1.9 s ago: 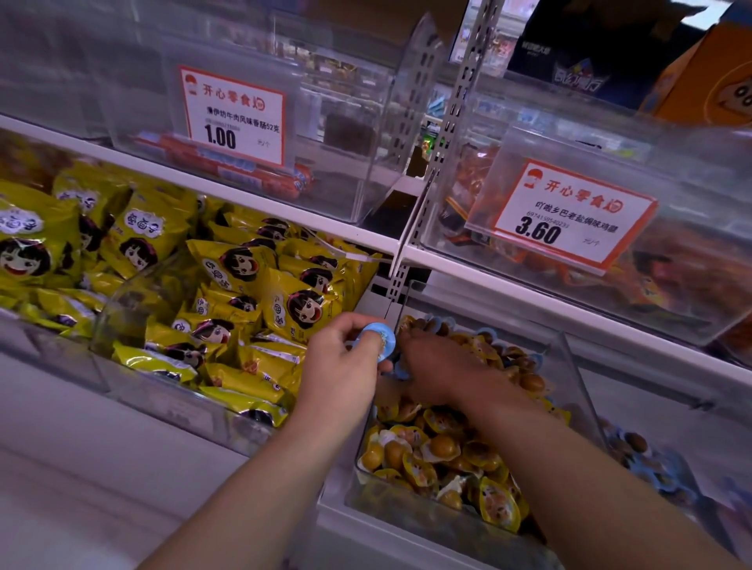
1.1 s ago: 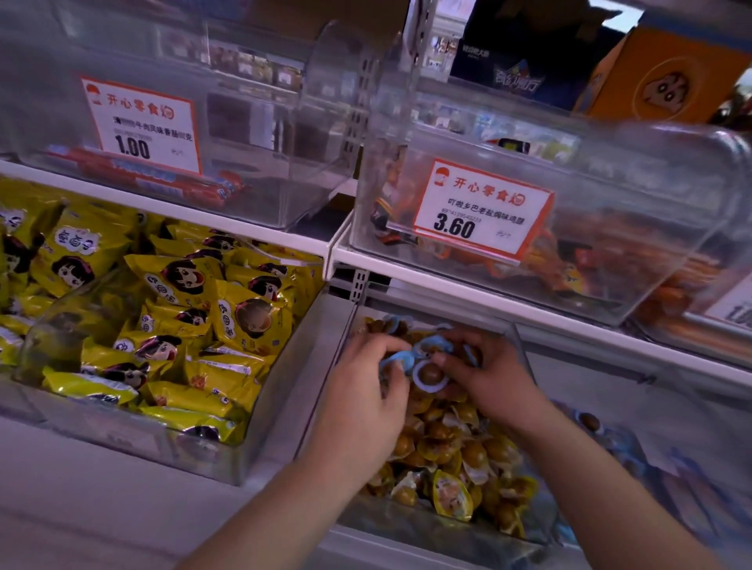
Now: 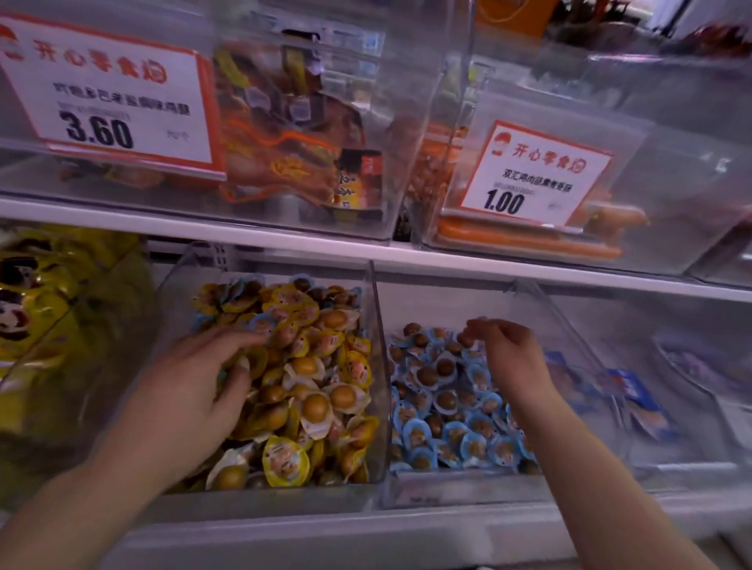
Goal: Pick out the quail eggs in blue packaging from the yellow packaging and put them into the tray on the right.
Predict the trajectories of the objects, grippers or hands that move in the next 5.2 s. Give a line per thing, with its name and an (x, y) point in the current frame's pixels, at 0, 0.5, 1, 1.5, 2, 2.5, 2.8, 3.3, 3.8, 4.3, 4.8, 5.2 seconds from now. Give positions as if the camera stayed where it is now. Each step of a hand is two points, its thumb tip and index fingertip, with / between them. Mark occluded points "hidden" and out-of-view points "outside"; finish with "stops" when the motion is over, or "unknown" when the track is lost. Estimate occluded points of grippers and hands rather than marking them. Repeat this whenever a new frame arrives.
blue-wrapped quail egg: hidden hidden hidden (89, 329) (110, 322) (298, 335) (394, 340) hidden hidden hidden hidden hidden
bunch of blue-wrapped quail eggs: hidden hidden hidden (237, 336) (242, 316) (308, 346) (423, 348) hidden hidden hidden hidden hidden
left hand: (245, 364)/(269, 343) (95, 375)/(130, 345) (197, 390)/(204, 304) (115, 308)/(125, 314) (139, 319)/(133, 300) (297, 341)/(297, 292) (379, 380)/(381, 310) (288, 353)/(306, 338) (105, 348)/(148, 325) (112, 361)/(149, 342) (138, 367)/(168, 346) (134, 359)/(165, 341)
right hand: (479, 322)/(464, 333) (190, 397)/(188, 341) (166, 361)/(142, 333) (230, 352)/(238, 332) (228, 332)/(219, 317) (291, 305)/(245, 307) (400, 321)/(391, 302) (466, 315)/(456, 308) (220, 341)/(202, 324) (237, 368)/(208, 334) (236, 380)/(205, 341) (222, 342)/(213, 328)

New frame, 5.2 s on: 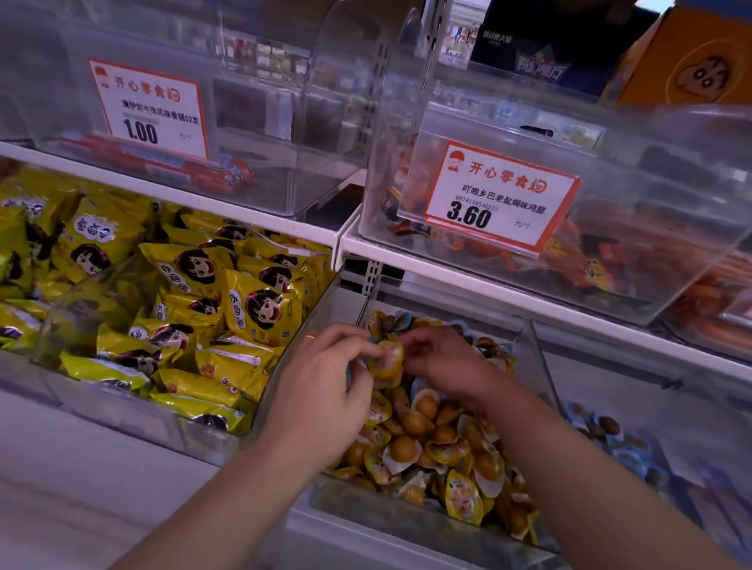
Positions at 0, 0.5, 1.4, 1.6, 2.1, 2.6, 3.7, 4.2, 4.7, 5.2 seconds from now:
bunch of blue-wrapped quail eggs: hidden hidden hidden hidden (493, 388) (492, 420) hidden hidden hidden hidden
blue-wrapped quail egg: hidden hidden hidden hidden hidden hidden hidden (412, 361) (378, 344) (389, 344)
left hand: (358, 369)/(384, 360) (435, 411)/(435, 368) (410, 396)/(399, 363) (400, 388)/(400, 354) (414, 392)/(440, 377) (453, 374)/(471, 361) (407, 402)/(421, 379) (421, 357)/(425, 336) (388, 342)/(393, 320) (399, 341)/(405, 319)
right hand: (396, 367)/(390, 353) (447, 374)/(435, 365) (402, 364)/(402, 374) (405, 369)/(398, 361) (494, 356)/(489, 342) (493, 386)/(471, 377) (660, 414)/(630, 420) (470, 340)/(465, 317) (437, 330)/(440, 350) (425, 346)/(421, 332)

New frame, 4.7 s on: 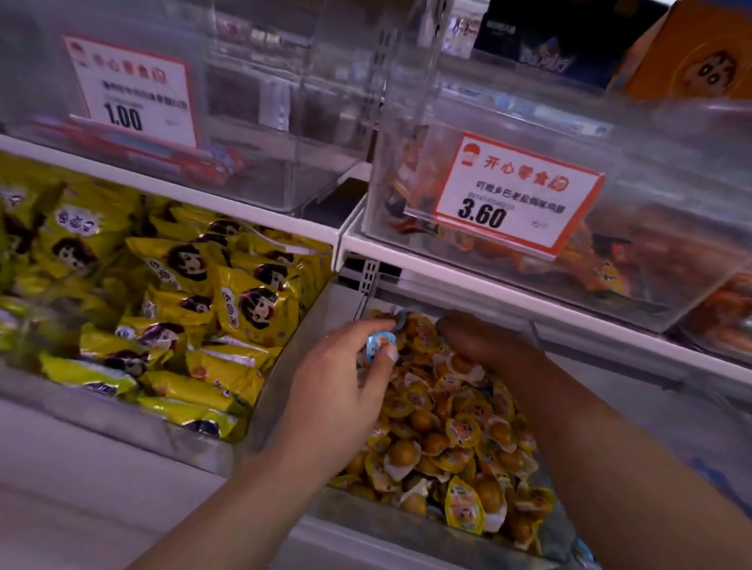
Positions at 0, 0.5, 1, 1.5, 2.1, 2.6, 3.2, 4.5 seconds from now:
blue-wrapped quail egg: (380, 347) (392, 347) (455, 380) (642, 390) hidden hidden hidden hidden
bunch of blue-wrapped quail eggs: hidden (444, 335) (497, 400) (609, 415) hidden hidden hidden hidden
blue-wrapped quail egg: hidden hidden hidden hidden hidden (406, 355) (367, 345) (359, 338)
bunch of blue-wrapped quail eggs: hidden hidden hidden hidden hidden hidden (416, 334) (430, 317)
left hand: (390, 345)/(395, 322) (402, 345)/(408, 321) (464, 380)/(469, 352) (517, 409)/(519, 372) (418, 385)/(416, 358) (400, 373)/(418, 353) (367, 349)/(379, 332) (360, 342)/(372, 331)
right hand: (438, 330)/(440, 350) (427, 347)/(422, 332) (495, 379)/(469, 379) (606, 392)/(604, 387) (574, 386)/(549, 362) (397, 354)/(405, 351) (403, 349)/(404, 326) (426, 329)/(418, 316)

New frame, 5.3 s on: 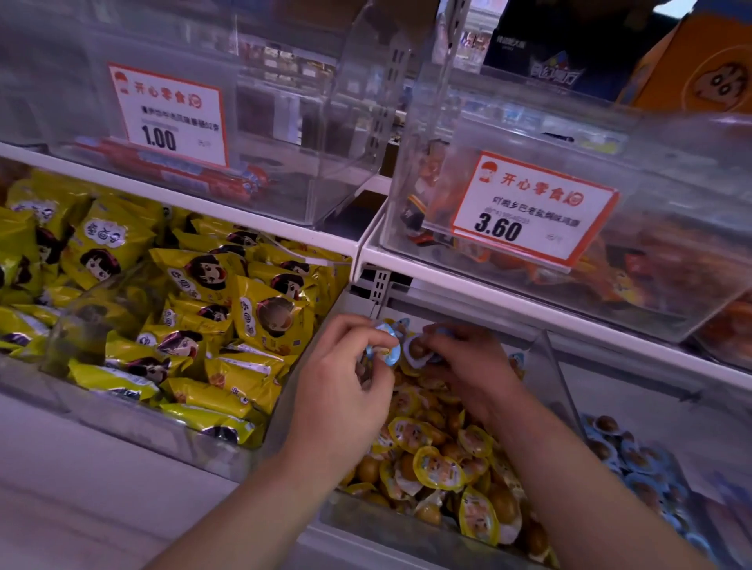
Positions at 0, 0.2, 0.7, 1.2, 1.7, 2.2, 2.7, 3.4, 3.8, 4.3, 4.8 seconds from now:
blue-wrapped quail egg: (383, 347) (445, 366) (692, 438) hidden hidden hidden hidden hidden hidden hidden hidden
bunch of blue-wrapped quail eggs: (425, 348) (469, 378) (639, 460) hidden hidden hidden hidden hidden hidden hidden hidden
bunch of blue-wrapped quail eggs: hidden hidden hidden hidden hidden hidden (430, 466) (415, 391) (420, 443) (404, 424) (402, 425)
left hand: (380, 358)/(394, 347) (438, 376)/(457, 344) (555, 448)/(566, 403) (557, 545)/(545, 447) (452, 401)/(469, 358) (444, 495)/(441, 444) (451, 489)/(429, 437) (427, 375)/(435, 377) (443, 426)/(456, 424) (425, 402)/(440, 407) (425, 400)/(436, 404)
right hand: (420, 343)/(419, 339) (478, 367)/(455, 351) (629, 424)/(632, 411) (576, 446)/(565, 408) (550, 449)/(539, 415) (552, 450)/(540, 415) (481, 435)/(491, 420) (490, 410)/(497, 417) (457, 462)/(450, 464) (452, 504)/(439, 507) (428, 529)/(436, 526)

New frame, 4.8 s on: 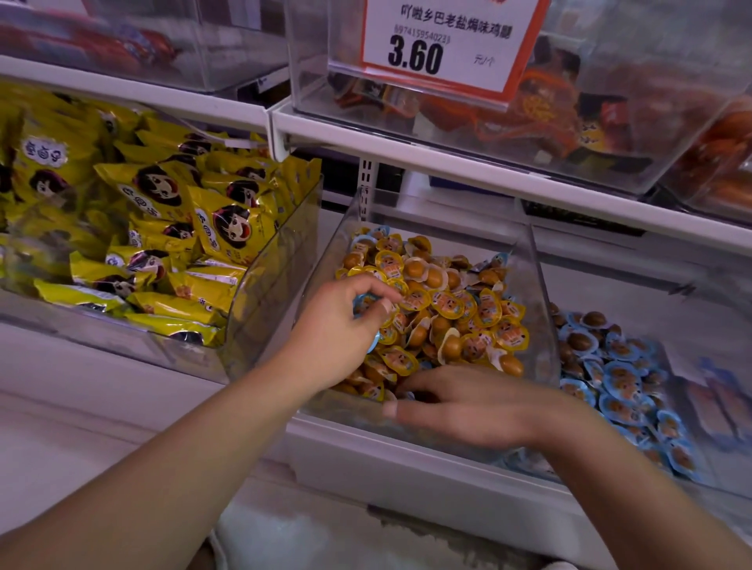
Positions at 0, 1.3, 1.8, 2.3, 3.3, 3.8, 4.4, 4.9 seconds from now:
bunch of blue-wrapped quail eggs: (367, 321) (445, 302) (605, 298) hidden hidden hidden hidden hidden
blue-wrapped quail egg: hidden hidden hidden hidden hidden hidden (496, 328) (491, 350)
left hand: (390, 297)/(401, 299) (455, 274)/(464, 237) (470, 303)/(480, 279) (439, 415)/(464, 356) (420, 378)/(403, 356) (424, 389)/(437, 352) (459, 311)/(449, 350) (469, 406)/(460, 420)
right hand: (382, 406)/(404, 409) (461, 280)/(401, 289) (601, 260)/(573, 276) (600, 298)/(581, 286) (440, 378)/(424, 374) (465, 372)/(444, 375) (478, 326)/(468, 307) (486, 347)/(476, 332)

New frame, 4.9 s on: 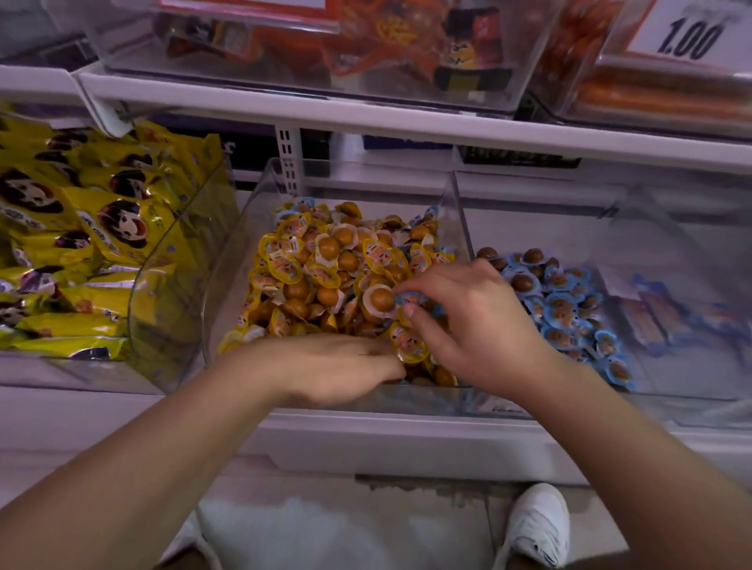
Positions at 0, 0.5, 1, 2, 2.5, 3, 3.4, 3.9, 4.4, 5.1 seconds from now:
blue-wrapped quail egg: (417, 306) (424, 295) (454, 269) (444, 245) (368, 283) (408, 256) (399, 270) (534, 269) hidden hidden
blue-wrapped quail egg: hidden hidden hidden (332, 270) (347, 264) (325, 238) (369, 246) hidden hidden hidden
blue-wrapped quail egg: hidden hidden hidden hidden hidden hidden hidden (381, 310) (401, 236) (515, 254)
left hand: (405, 365)/(403, 380) (449, 413)/(440, 343) (454, 386)/(439, 360) (345, 236)/(346, 231) (340, 245)/(352, 215) (335, 249)/(322, 208) (371, 260)/(366, 216) (407, 332)/(403, 294) (405, 251)/(404, 214) (429, 318)/(412, 307)
right hand: (410, 304)/(401, 291) (414, 290)/(404, 278) (446, 267)/(435, 253) (430, 238)/(415, 222) (357, 239)/(333, 246) (382, 235)/(383, 224) (389, 221)/(363, 239) (532, 252)/(530, 243) (513, 210)/(491, 202) (498, 245)/(480, 231)

